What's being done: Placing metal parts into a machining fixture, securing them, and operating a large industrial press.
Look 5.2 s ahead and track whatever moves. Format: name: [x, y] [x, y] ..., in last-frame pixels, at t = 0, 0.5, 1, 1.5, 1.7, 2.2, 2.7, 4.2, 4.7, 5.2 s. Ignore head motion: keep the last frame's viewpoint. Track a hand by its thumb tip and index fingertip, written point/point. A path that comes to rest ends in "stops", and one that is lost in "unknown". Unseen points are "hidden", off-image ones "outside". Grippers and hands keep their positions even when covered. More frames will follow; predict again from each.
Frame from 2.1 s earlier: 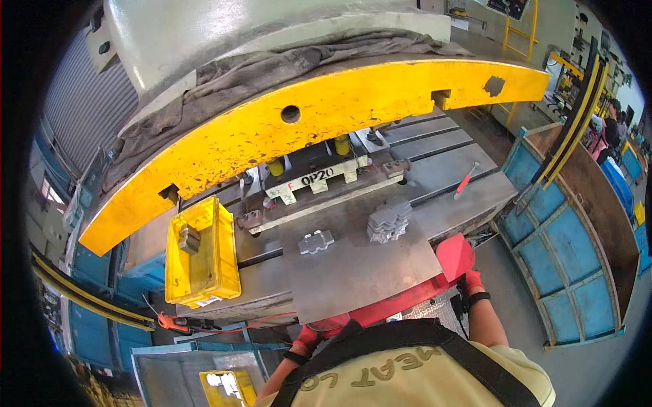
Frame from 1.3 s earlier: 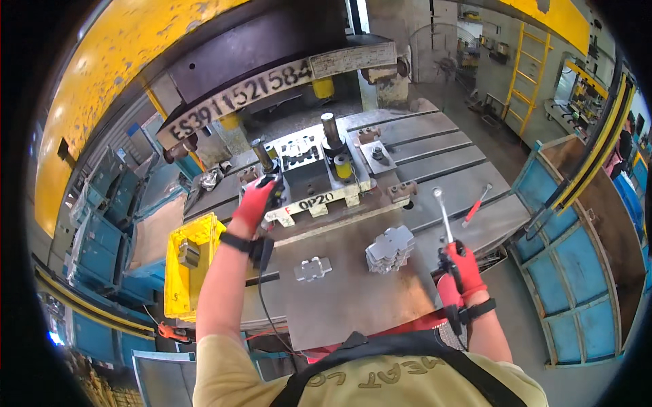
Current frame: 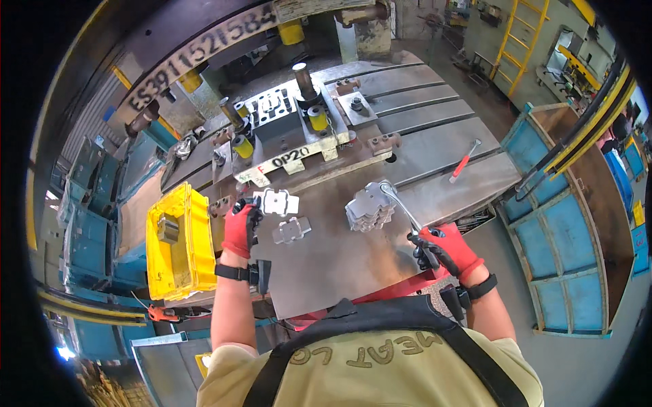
red-handled metal pickup tool: [405, 212] [397, 222] [336, 156] [272, 111] [274, 110] [387, 104] hidden [506, 227] [428, 174] [428, 174]
notched metal plate: [276, 202] [291, 230] stops
notched metal plate: [369, 200] [361, 194] [304, 139] [264, 105] [265, 105] [270, 103] stops
left hand: [255, 205]/[257, 204] [272, 238]/[270, 235] [279, 240]/[264, 233] [244, 296]/[246, 293] [257, 308]/[258, 308] [293, 316]/[292, 310] [309, 316]/[309, 306] [243, 285]/[248, 283] [257, 107]/[249, 108] [256, 102]/[254, 103]
right hand: [431, 239]/[432, 248] [420, 254]/[410, 254] [361, 180]/[360, 192] [273, 120]/[276, 135] [279, 121]/[283, 136] [400, 137]/[393, 139] [469, 264]/[463, 274] [492, 240]/[497, 242] [436, 210]/[440, 196] [438, 209]/[439, 198]

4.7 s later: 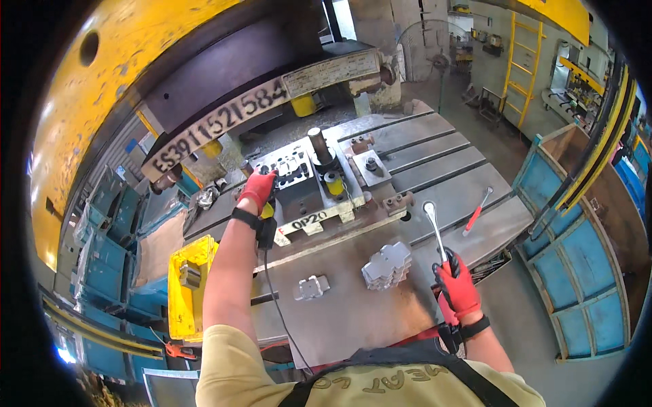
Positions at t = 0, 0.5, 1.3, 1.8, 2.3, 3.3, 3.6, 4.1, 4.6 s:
red-handled metal pickup tool: [438, 236] [439, 235] [416, 275] [408, 283] [343, 221] [293, 177] [418, 182] hidden hidden
notched metal plate: [287, 166] [289, 164] [294, 264] [309, 286] stops
notched metal plate: [386, 260] [386, 260] [386, 260] [381, 253] [320, 194] [286, 166] stops
left hand: [275, 171]/[268, 171] [275, 164]/[273, 165] [275, 267]/[276, 262] [292, 291]/[285, 285] [294, 295]/[280, 286] [275, 353]/[276, 352] [313, 366]/[314, 359] [328, 366]/[330, 357] [329, 365]/[330, 354]
right hand: [446, 270]/[450, 255] [448, 269]/[450, 257] [437, 297]/[434, 308] [427, 310]/[416, 311] [364, 245]/[353, 242] [307, 186]/[314, 204] [429, 217]/[424, 210] [482, 314]/[480, 319] [478, 306]/[481, 308]

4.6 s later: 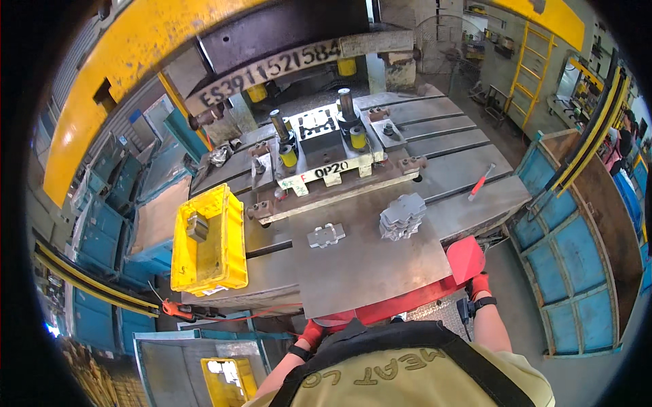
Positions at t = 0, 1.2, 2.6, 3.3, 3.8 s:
red-handled metal pickup tool: hidden [507, 199] [441, 204] [434, 214] [376, 134]
notched metal plate: [316, 121] [316, 121] [314, 164] [328, 233] [326, 235]
notched metal plate: [402, 211] [402, 211] [402, 211] [399, 200] [345, 128]
left hand: [337, 318]/[337, 308] [279, 183]/[288, 181] [295, 162]/[297, 157] [317, 239]/[307, 231] [300, 244]/[295, 237]
right hand: [481, 267]/[483, 271] [504, 215]/[497, 213] [461, 228]/[456, 239] [455, 245]/[443, 242] [399, 154]/[389, 162]

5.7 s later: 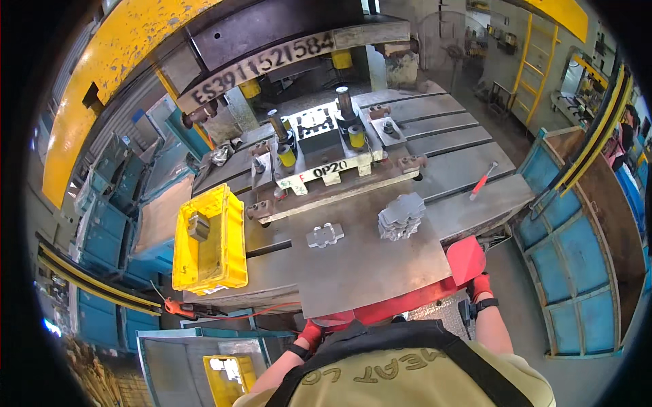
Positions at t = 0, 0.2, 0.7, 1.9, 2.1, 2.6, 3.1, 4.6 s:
red-handled metal pickup tool: hidden hidden hidden [456, 188] [462, 184] [450, 183] [446, 192] [328, 124]
notched metal plate: [314, 120] [314, 120] [314, 120] [314, 120] [314, 120] [314, 104] [326, 161] [324, 235]
notched metal plate: [401, 211] [401, 211] [401, 211] [401, 211] [401, 211] [401, 211] [401, 211] [313, 116]
left hand: [330, 315]/[337, 313] [332, 316]/[335, 311] [339, 319]/[345, 309] [307, 128]/[297, 125] [308, 129]/[302, 130] [303, 100]/[303, 100] [309, 181]/[306, 167] [278, 263]/[278, 260]
right hand: [481, 271]/[479, 274] [483, 269]/[478, 272] [478, 269]/[484, 269] [463, 219]/[466, 206] [467, 215]/[471, 204] [461, 216]/[463, 206] [454, 228]/[453, 217] [332, 138]/[330, 145]

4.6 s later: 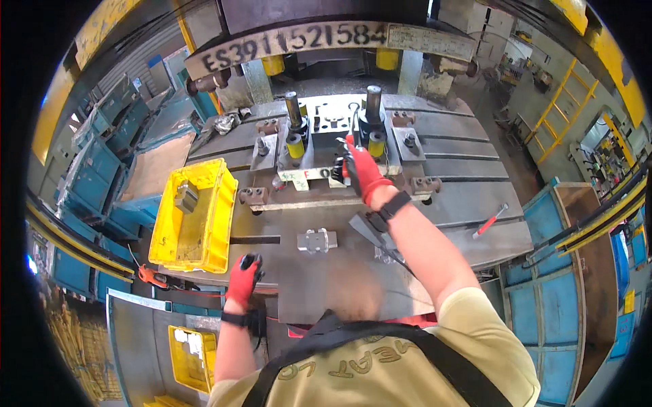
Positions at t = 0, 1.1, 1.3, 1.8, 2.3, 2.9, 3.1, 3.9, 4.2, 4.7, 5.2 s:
red-handled metal pickup tool: [352, 127] [461, 151] [519, 253] hidden hidden [483, 301] [516, 281] [485, 234] [477, 225] [478, 233] [486, 246]
left hand: [263, 262]/[263, 258] [285, 315]/[282, 313] [299, 324]/[302, 318] [309, 331]/[312, 322] [312, 330]/[315, 324] [277, 321]/[277, 321] [251, 272]/[254, 272] [333, 116]/[320, 110] [328, 98]/[323, 101] [324, 111]/[319, 111] [327, 102]/[322, 101]
right hand: [353, 145]/[348, 152] [460, 190]/[451, 189] [504, 266]/[500, 268] [466, 309]/[464, 312] [466, 308]/[467, 311] [476, 308]/[478, 313] [498, 293]/[504, 295] [476, 259]/[484, 251] [470, 253]/[476, 244] [472, 261]/[477, 252] [477, 277]/[483, 268]

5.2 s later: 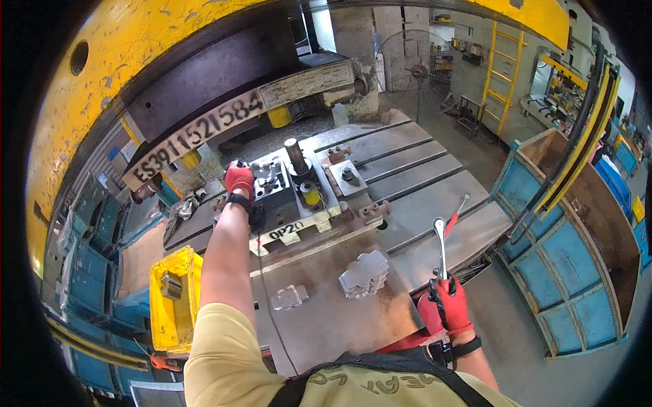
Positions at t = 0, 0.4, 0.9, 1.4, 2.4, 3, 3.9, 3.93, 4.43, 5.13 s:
red-handled metal pickup tool: [442, 252] [439, 260] [404, 276] [407, 287] [316, 203] [274, 178] [260, 193] [259, 193] [484, 258] hidden
notched metal plate: [267, 175] [271, 194] [276, 277] [291, 294] stops
notched metal plate: [364, 271] [364, 271] [364, 271] [364, 271] [294, 180] [267, 176] stops
left hand: [254, 170]/[251, 170] [251, 212]/[244, 194] [259, 295]/[254, 285] [289, 306]/[271, 286] [250, 325]/[245, 317] [262, 368]/[258, 365] [271, 361]/[268, 360] [272, 362]/[268, 361] [304, 377]/[306, 366] [315, 375]/[315, 364]
right hand: [443, 286]/[447, 274] [438, 295]/[442, 283] [408, 311]/[409, 299] [414, 318]/[415, 313] [329, 226]/[325, 237] [279, 189]/[279, 204] [270, 202]/[275, 218] [274, 203]/[276, 218] [485, 268]/[479, 273] [456, 309]/[455, 307]

